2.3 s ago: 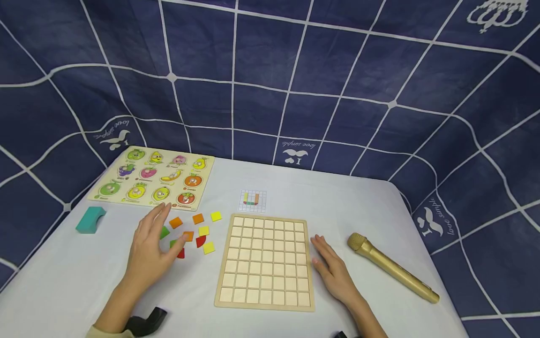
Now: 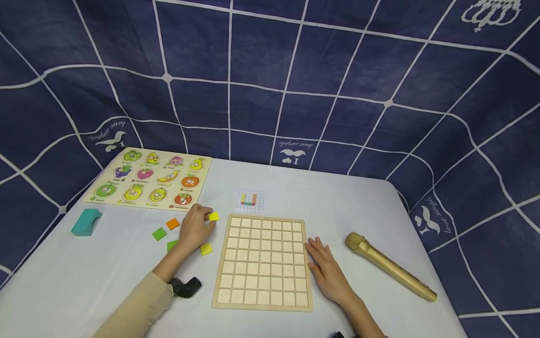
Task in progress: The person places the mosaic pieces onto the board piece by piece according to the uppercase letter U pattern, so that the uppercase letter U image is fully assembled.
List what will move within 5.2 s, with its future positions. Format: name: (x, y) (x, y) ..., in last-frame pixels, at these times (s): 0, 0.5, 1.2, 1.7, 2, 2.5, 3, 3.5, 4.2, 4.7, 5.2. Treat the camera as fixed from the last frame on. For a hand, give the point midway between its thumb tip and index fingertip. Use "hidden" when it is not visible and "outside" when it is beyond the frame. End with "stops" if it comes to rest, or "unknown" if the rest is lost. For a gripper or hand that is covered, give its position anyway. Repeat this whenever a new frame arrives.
yellow square tile: (213, 216) (214, 216) (218, 213) (237, 216) (245, 219) (251, 225) (246, 229) stops
left hand: (207, 218) (207, 219) (214, 217) (233, 220) (240, 223) (248, 229) (242, 233) (241, 235) (238, 226) (192, 218) (190, 228)

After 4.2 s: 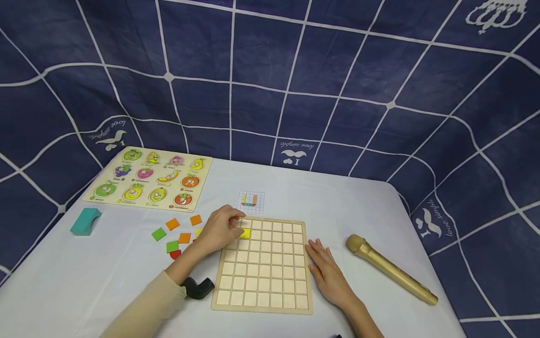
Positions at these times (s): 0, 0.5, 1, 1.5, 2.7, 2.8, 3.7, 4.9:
yellow square tile: (198, 232) (198, 232) (198, 232) (198, 232) (202, 232) (202, 231) (211, 224) (244, 243)
left hand: (238, 227) (193, 219) (190, 229) (191, 233) (194, 236) (194, 236) (204, 229) (238, 247)

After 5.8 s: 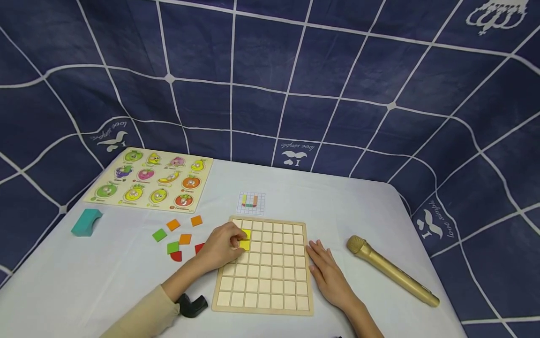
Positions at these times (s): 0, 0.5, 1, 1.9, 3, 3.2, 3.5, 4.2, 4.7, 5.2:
yellow square tile: (208, 252) (208, 252) (208, 252) (209, 252) (209, 247) (209, 244) (211, 240) (237, 248) (243, 254) (244, 256)
left hand: (239, 247) (209, 233) (206, 250) (203, 256) (205, 253) (205, 250) (207, 246) (234, 254) (241, 260) (242, 262)

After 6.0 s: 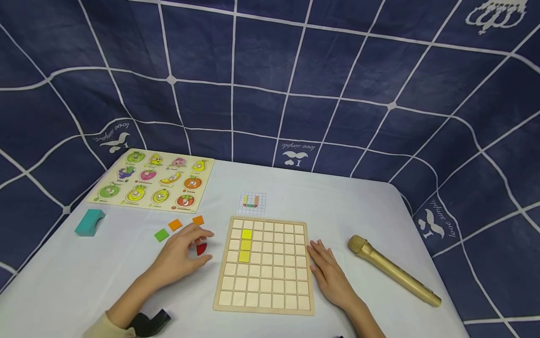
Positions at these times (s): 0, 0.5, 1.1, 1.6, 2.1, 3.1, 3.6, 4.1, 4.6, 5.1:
red quarter-circle tile: (179, 256) (179, 256) (179, 256) (179, 256) (178, 258) (238, 261) (244, 267) stops
left hand: (207, 251) (172, 258) (172, 260) (175, 262) (176, 262) (238, 268) (245, 273) (245, 274) (243, 271) (193, 243)

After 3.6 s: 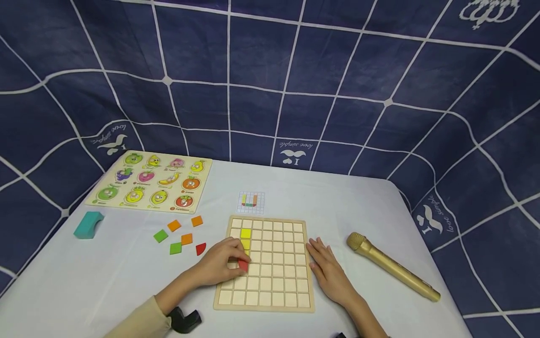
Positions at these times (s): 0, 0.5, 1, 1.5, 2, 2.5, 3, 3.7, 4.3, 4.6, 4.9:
green square tile: (160, 236) (160, 236) (160, 236) (160, 236) (160, 236) (160, 236) (160, 236) (159, 235) (160, 232) (173, 232) (196, 237)
left hand: (244, 272) (244, 273) (242, 270) (192, 243) (155, 236) (152, 239) (152, 240) (151, 239) (152, 237) (165, 236) (189, 242)

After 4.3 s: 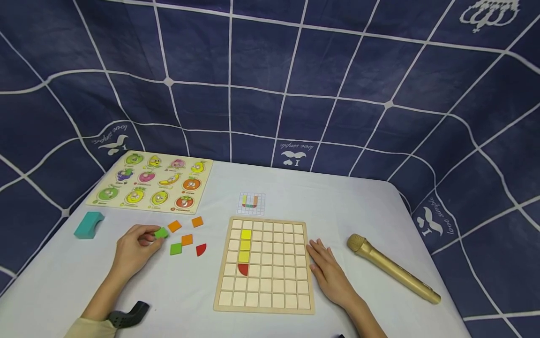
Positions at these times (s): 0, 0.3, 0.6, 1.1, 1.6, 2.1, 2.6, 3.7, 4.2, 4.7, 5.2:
green square tile: (160, 233) (174, 232) (196, 237) (238, 255) (254, 268) stops
left hand: (152, 237) (166, 237) (190, 243) (234, 262) (250, 273) (251, 274) (252, 276) (173, 239) (167, 245) (170, 250) (170, 250)

